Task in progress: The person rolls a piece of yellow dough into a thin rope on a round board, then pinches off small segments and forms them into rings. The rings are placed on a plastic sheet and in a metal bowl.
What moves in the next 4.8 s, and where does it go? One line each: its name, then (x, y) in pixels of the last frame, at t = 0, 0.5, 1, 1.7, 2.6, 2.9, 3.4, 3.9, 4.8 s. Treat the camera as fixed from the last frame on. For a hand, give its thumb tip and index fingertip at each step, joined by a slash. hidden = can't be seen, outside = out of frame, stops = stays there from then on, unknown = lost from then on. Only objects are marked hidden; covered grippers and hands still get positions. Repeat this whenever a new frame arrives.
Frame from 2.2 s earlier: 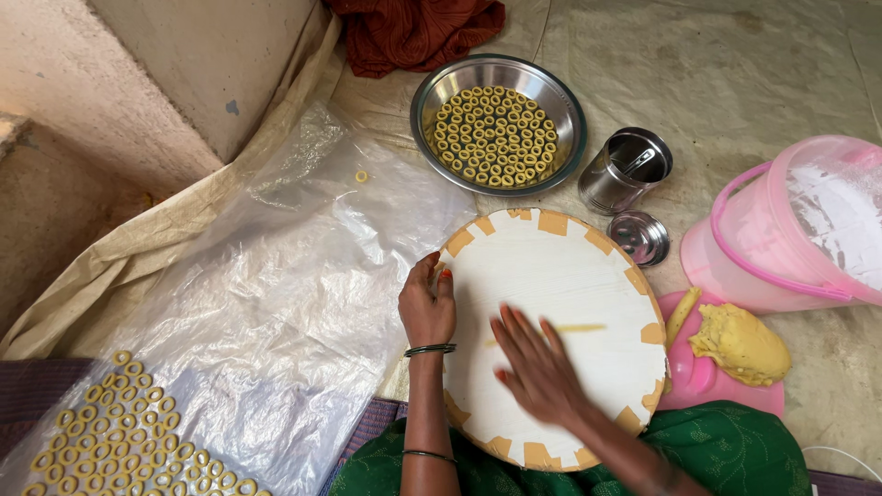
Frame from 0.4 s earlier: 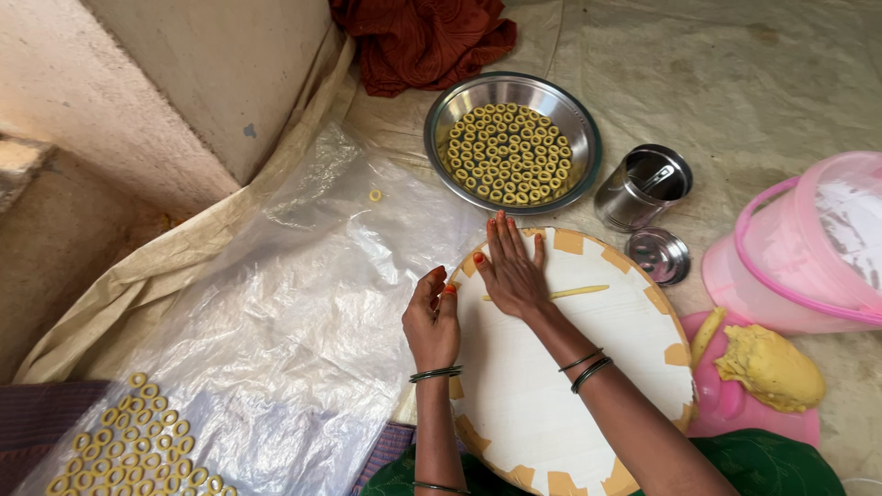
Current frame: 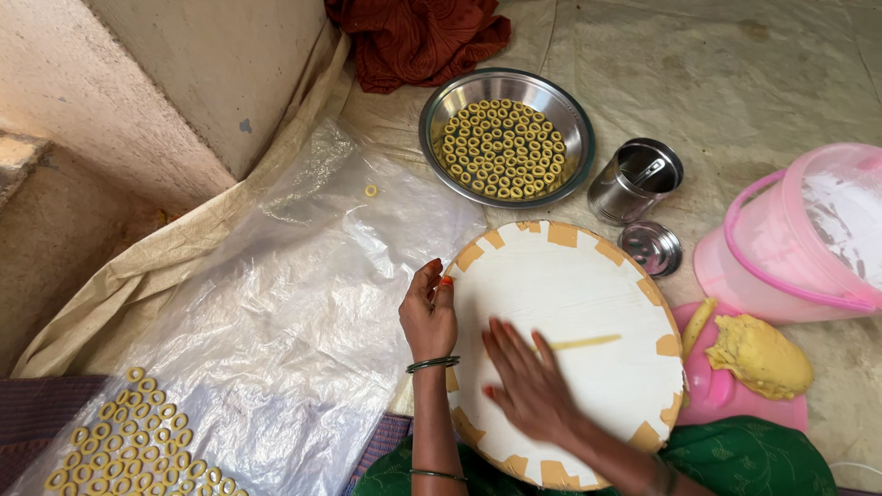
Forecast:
thin yellow dough rope: (557, 346) (545, 318) (541, 328) (530, 308) (547, 333) (539, 309) (577, 368) (545, 318) (574, 340)
left hand: (442, 281)/(436, 261) (443, 279)/(435, 260) (448, 280)/(440, 261) (465, 284)/(451, 265) (461, 282)/(449, 265) (462, 284)/(451, 265) (464, 287)/(451, 268) (462, 286)/(450, 268) (456, 282)/(448, 263)
right hand: (483, 384)/(489, 330) (469, 322)/(477, 277) (529, 299)/(535, 257) (513, 255)/(527, 219) (516, 313)/(521, 271) (525, 243)/(529, 209) (603, 373)/(599, 322) (542, 242)/(546, 206) (515, 366)/(512, 347)

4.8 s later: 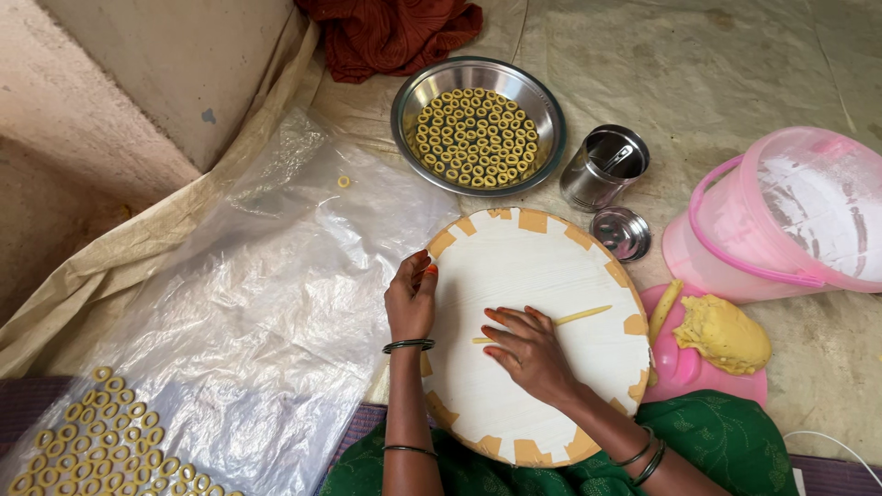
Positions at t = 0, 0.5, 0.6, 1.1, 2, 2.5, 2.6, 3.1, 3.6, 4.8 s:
thin yellow dough rope: (546, 324) (529, 321) (531, 323) (519, 298) (513, 292) (536, 356) (532, 348) (514, 291) (546, 358) (532, 309)
right hand: (489, 352)/(486, 333) (474, 327)/(471, 303) (456, 327)/(458, 286) (433, 280)/(437, 236) (471, 242)/(476, 207) (515, 390)/(515, 335) (508, 371)/(507, 319) (497, 249)/(502, 213) (558, 380)/(552, 329) (539, 279)/(537, 242)

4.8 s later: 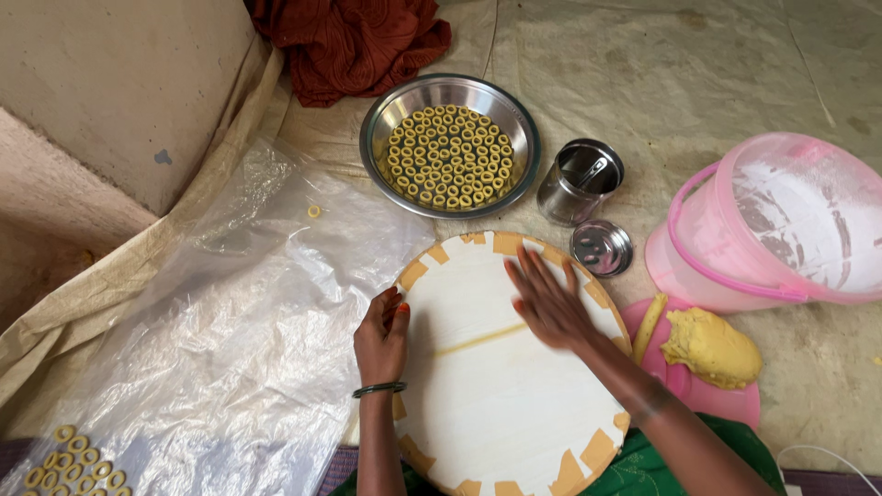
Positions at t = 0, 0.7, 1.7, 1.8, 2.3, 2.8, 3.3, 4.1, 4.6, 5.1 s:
thin yellow dough rope: (510, 331) (523, 355) (528, 370) (531, 371) (503, 317) (514, 367) (495, 321) (499, 320) (522, 363) (499, 317)
left hand: (400, 307)/(392, 287) (401, 306)/(393, 287) (398, 302)/(390, 283) (397, 301)/(390, 282) (394, 300)/(388, 284) (389, 298)/(381, 281) (379, 300)/(374, 282) (362, 297)/(361, 282) (378, 295)/(375, 279) (401, 299)/(393, 281)
right hand: (516, 300)/(512, 259) (538, 356)/(531, 305) (474, 399)/(467, 344) (465, 404)/(459, 349) (419, 287)/(423, 246) (437, 401)/(431, 348) (401, 300)/(404, 256) (402, 301)/(402, 258) (468, 387)/(464, 336) (436, 277)/(437, 240)

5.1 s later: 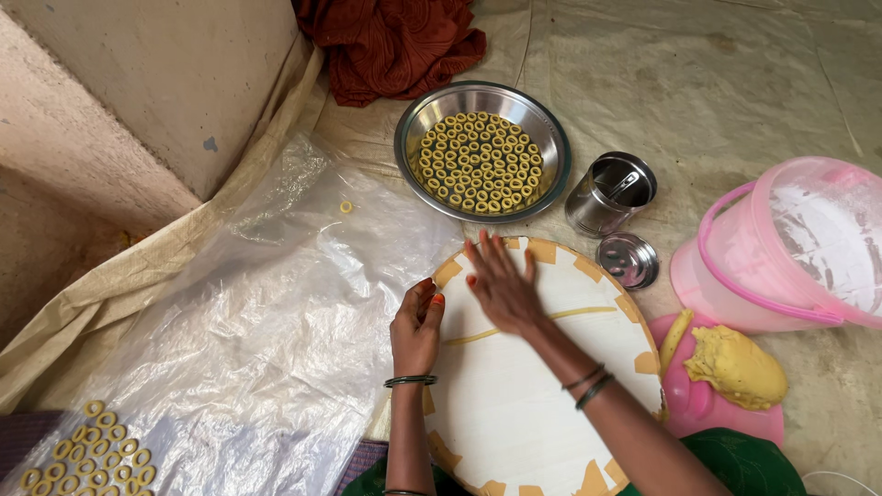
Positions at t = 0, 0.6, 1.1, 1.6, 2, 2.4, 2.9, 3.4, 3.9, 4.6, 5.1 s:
thin yellow dough rope: (531, 321) (559, 376) (526, 315) (562, 376) (535, 324) (559, 368) (544, 330) (547, 347) (534, 332) (557, 365) (529, 320)
right hand: (470, 278)/(472, 242) (538, 396)/(531, 343) (496, 263)/(498, 227) (539, 387)/(533, 335) (514, 268)/(514, 235) (573, 354)/(567, 308) (542, 273)/(541, 238) (500, 364)/(494, 315) (489, 326)/(487, 284) (489, 419)/(482, 364) (445, 315)/(447, 272)

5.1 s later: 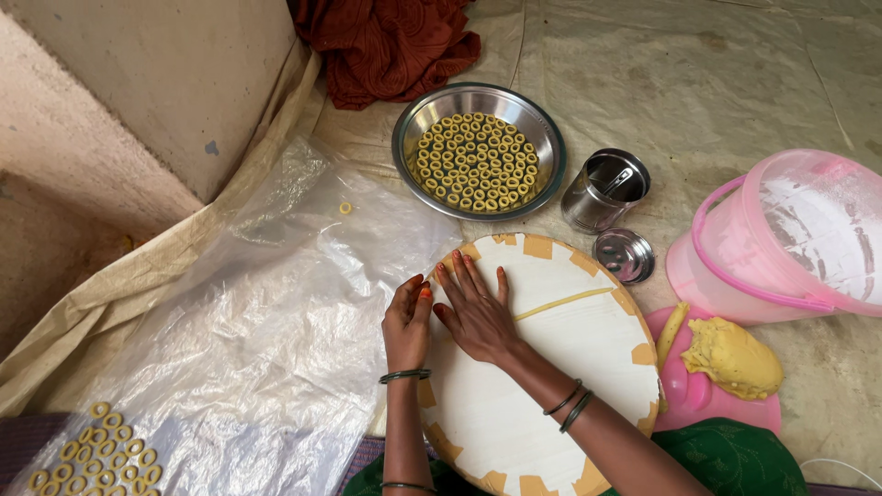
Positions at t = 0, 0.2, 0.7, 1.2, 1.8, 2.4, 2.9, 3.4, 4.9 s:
thin yellow dough rope: (526, 313) (525, 313) (525, 305) (535, 323) (509, 278) (532, 323) (524, 330) (490, 342) (484, 345)
short thin yellow dough strand: hidden hidden hidden hidden hidden hidden hidden (598, 315) (531, 237)
left hand: (424, 292)/(419, 275) (426, 290)/(422, 274) (512, 331)/(474, 289) (528, 376)/(483, 330) (484, 274)/(437, 241) (510, 366)/(473, 318) (548, 348)/(526, 308) (549, 348)/(530, 309) (534, 337)/(531, 327)
right hand: (444, 308)/(446, 266) (510, 296)/(512, 260) (630, 305)/(629, 284) (626, 289)/(613, 276) (629, 278)/(603, 270) (627, 282)/(605, 275) (547, 329)/(542, 318) (550, 326)/(548, 314) (588, 307)/(582, 296)

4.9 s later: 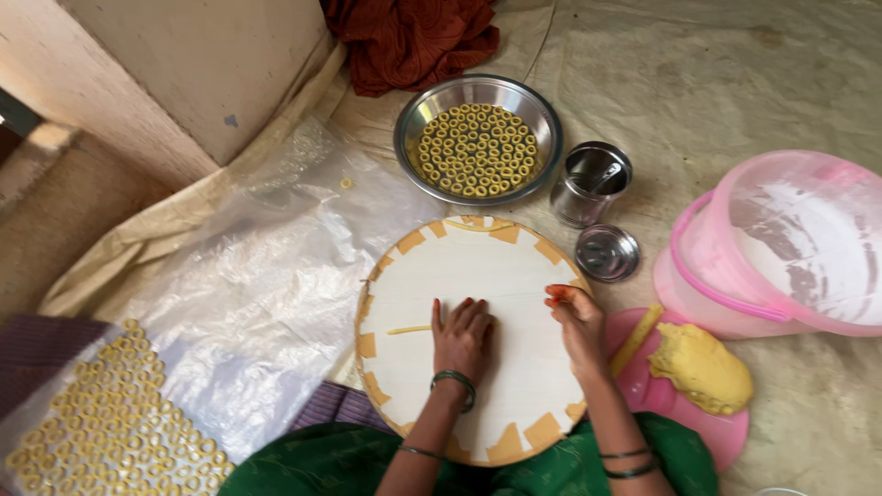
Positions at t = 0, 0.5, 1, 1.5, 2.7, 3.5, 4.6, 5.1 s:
thin yellow dough rope: (436, 327) (446, 326) (450, 292) (456, 336) (460, 328) (467, 331) (472, 335) (471, 291)
left hand: (487, 326)/(488, 316) (507, 341)/(500, 313) (535, 277)/(504, 233) (545, 390)/(512, 328) (548, 372)/(520, 314) (556, 373)/(525, 314) (522, 377)/(494, 319) (521, 274)/(490, 227)
right hand: (554, 305)/(549, 293) (552, 291)/(547, 283) (561, 286)/(557, 280) (564, 288)/(559, 283) (582, 282)/(562, 282) stops

